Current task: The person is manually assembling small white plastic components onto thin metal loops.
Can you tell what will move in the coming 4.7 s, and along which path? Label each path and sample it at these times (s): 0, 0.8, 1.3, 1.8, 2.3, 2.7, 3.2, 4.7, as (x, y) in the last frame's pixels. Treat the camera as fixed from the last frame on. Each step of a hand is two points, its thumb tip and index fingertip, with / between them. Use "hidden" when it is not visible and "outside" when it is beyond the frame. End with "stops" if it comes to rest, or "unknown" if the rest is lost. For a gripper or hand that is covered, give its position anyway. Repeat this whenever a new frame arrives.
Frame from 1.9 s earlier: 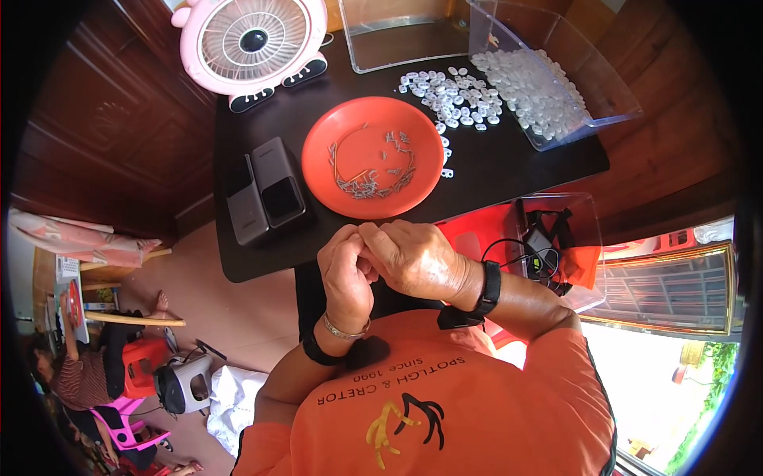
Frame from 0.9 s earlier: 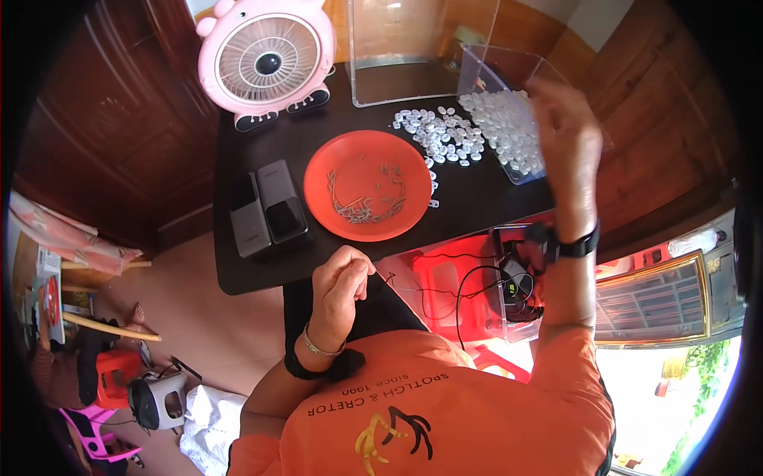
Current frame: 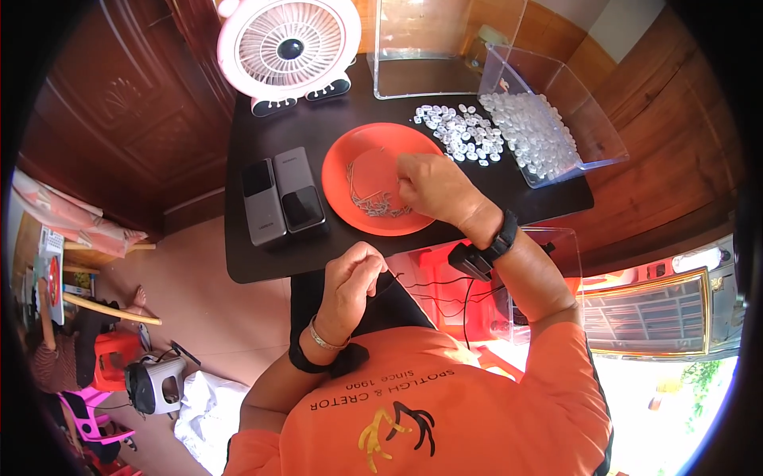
left hand: (375, 258)/(381, 273) (384, 252)/(383, 260) (403, 208)/(393, 202) (390, 201)/(386, 219) (382, 196)/(379, 214) (387, 187)/(382, 205) (401, 223)/(406, 239) (391, 265)/(385, 272)
right hand: (407, 183)/(407, 177) (406, 178)/(412, 179) (400, 191)/(401, 213) (399, 202)/(399, 211) (466, 167)/(469, 167) (478, 162)/(481, 161) (462, 180)/(462, 176) (403, 261)/(403, 255)

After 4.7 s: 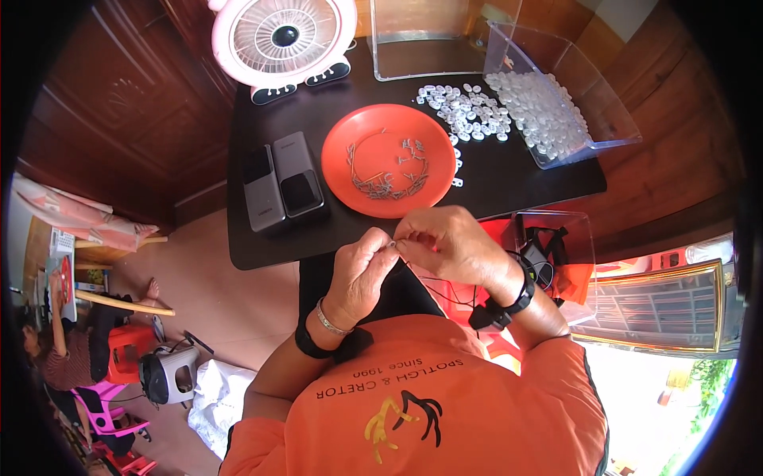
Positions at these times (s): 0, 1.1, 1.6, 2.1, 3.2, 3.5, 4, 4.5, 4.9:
pile of white plastic components: (467, 112) (467, 112) (467, 112) (467, 112) (467, 112) (467, 112) (467, 112) (445, 109) (481, 105)
small white plastic component: (391, 244) (379, 241) (381, 234) (390, 249) (386, 249) (381, 248) (391, 212) (370, 196) (366, 191)
thin metal loop: hidden hidden (418, 217) (398, 248) (391, 245) (389, 244) (399, 211) hidden hidden
left hand: (394, 249)/(389, 256) (378, 243)/(380, 254) (375, 237)/(380, 248) (389, 251)/(388, 262) (390, 255)/(382, 265) (382, 249)/(378, 260) (389, 214)/(388, 219) (367, 199)/(371, 200) (362, 191)/(369, 195)
right hand: (406, 244)/(406, 238) (398, 129)/(395, 125) (423, 204)/(417, 207) (406, 238)/(399, 251) (390, 247)/(398, 252) (449, 197)/(450, 190) (457, 156)/(453, 141) (449, 107)/(435, 93) (450, 127)/(431, 114)

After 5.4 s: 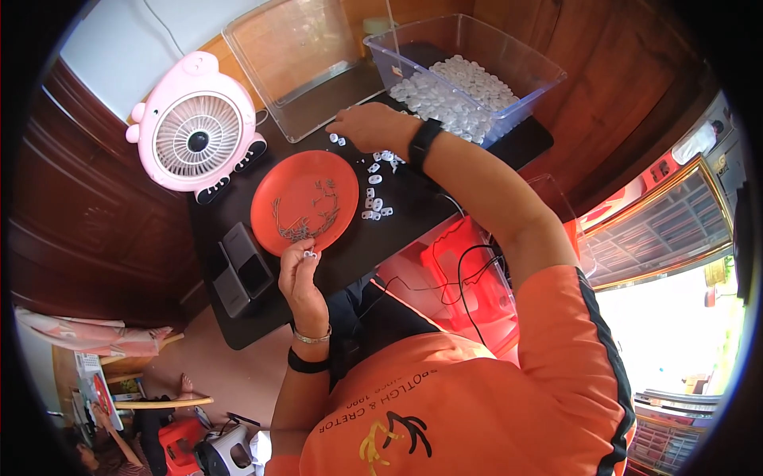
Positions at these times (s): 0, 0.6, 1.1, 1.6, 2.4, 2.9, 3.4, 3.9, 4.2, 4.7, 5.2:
orange plastic plate: (304, 203) (304, 203) (304, 203) (304, 203) (304, 203) (304, 203) (304, 203) (292, 197) (294, 190) stops
pile of white plastic components: (389, 156) (398, 147) (402, 160) (401, 172) (381, 150) stops
small white plastic component: (310, 255) (318, 254) (320, 254) (319, 254) (321, 258) (324, 263) (352, 267) (340, 255) stops
left hand: (308, 257)/(313, 256) (317, 257)/(319, 259) (318, 257)/(321, 260) (318, 258)/(320, 260) (322, 261)/(322, 260) (323, 264)/(328, 263) (349, 272)/(352, 268) (338, 261)/(340, 250) (334, 262)/(339, 259) (335, 259)/(341, 261) (335, 254)/(340, 255)
right hand: (357, 136)/(336, 132) (380, 122)/(363, 120) (388, 137)/(366, 133) (374, 155)/(344, 155) (407, 222)/(391, 212) (392, 245)/(368, 234) (395, 221)/(380, 214) (405, 203)/(391, 193) (387, 201)/(374, 192) (372, 205)/(371, 203) (389, 186)/(384, 183)

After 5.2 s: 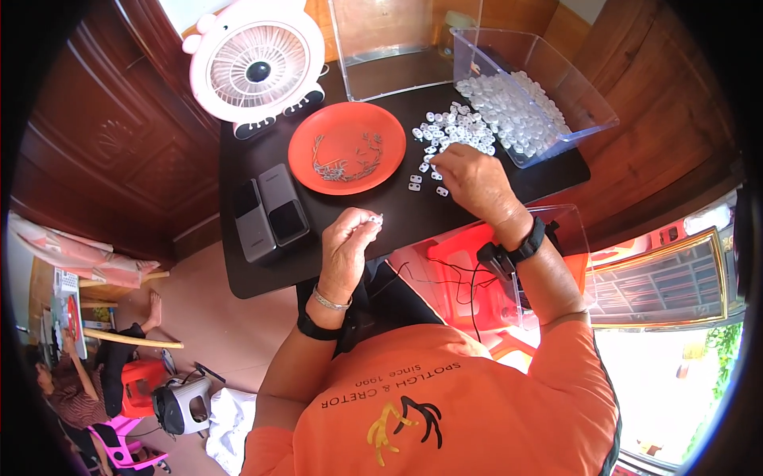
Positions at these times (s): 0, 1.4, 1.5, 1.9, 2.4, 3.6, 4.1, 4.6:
small white plastic component: (377, 220) (373, 219) (373, 220) (376, 246) (361, 257) (366, 263) (367, 262) (372, 269)
small white plastic component: hidden hidden (442, 142) (401, 218) (369, 246) (376, 251) (370, 255) (375, 262)
left hand: (375, 222)/(378, 224) (373, 223)/(373, 225) (372, 222)/(373, 224) (370, 244)/(383, 247) (350, 256)/(363, 262) (364, 264)/(365, 273) (368, 260)/(368, 275) (364, 254)/(372, 272)
right hand: (443, 170)/(439, 167) (446, 141)/(438, 137) (450, 140)/(440, 134) (411, 224)/(394, 206) (374, 243)/(360, 242) (382, 250)/(373, 242) (379, 258)/(372, 251) (373, 283)/(366, 253)

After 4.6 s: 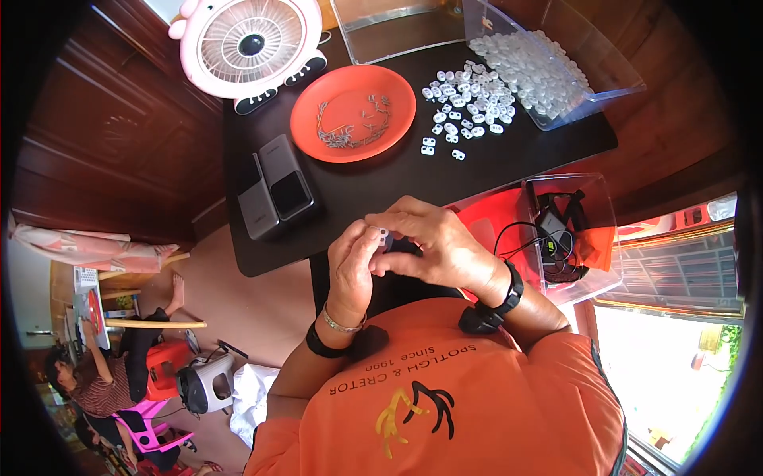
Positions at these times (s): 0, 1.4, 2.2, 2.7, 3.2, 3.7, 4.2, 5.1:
small white plastic component: (458, 155) (458, 155) (449, 158) (443, 160) (389, 228) (380, 233) (368, 238) (367, 233)
left hand: (372, 225)/(382, 244) (358, 241)/(377, 251) (381, 243)/(393, 257) (386, 237)/(397, 250) (379, 217)/(402, 236) (380, 229)/(386, 239) (369, 235)/(374, 246) (372, 231)/(376, 245)
right hand: (383, 256)/(373, 224) (501, 105)/(503, 87) (458, 151)/(463, 149) (447, 152)/(449, 152) (406, 220)/(400, 217) (396, 238)/(391, 227) (379, 125)/(382, 121) (372, 121)/(387, 122)

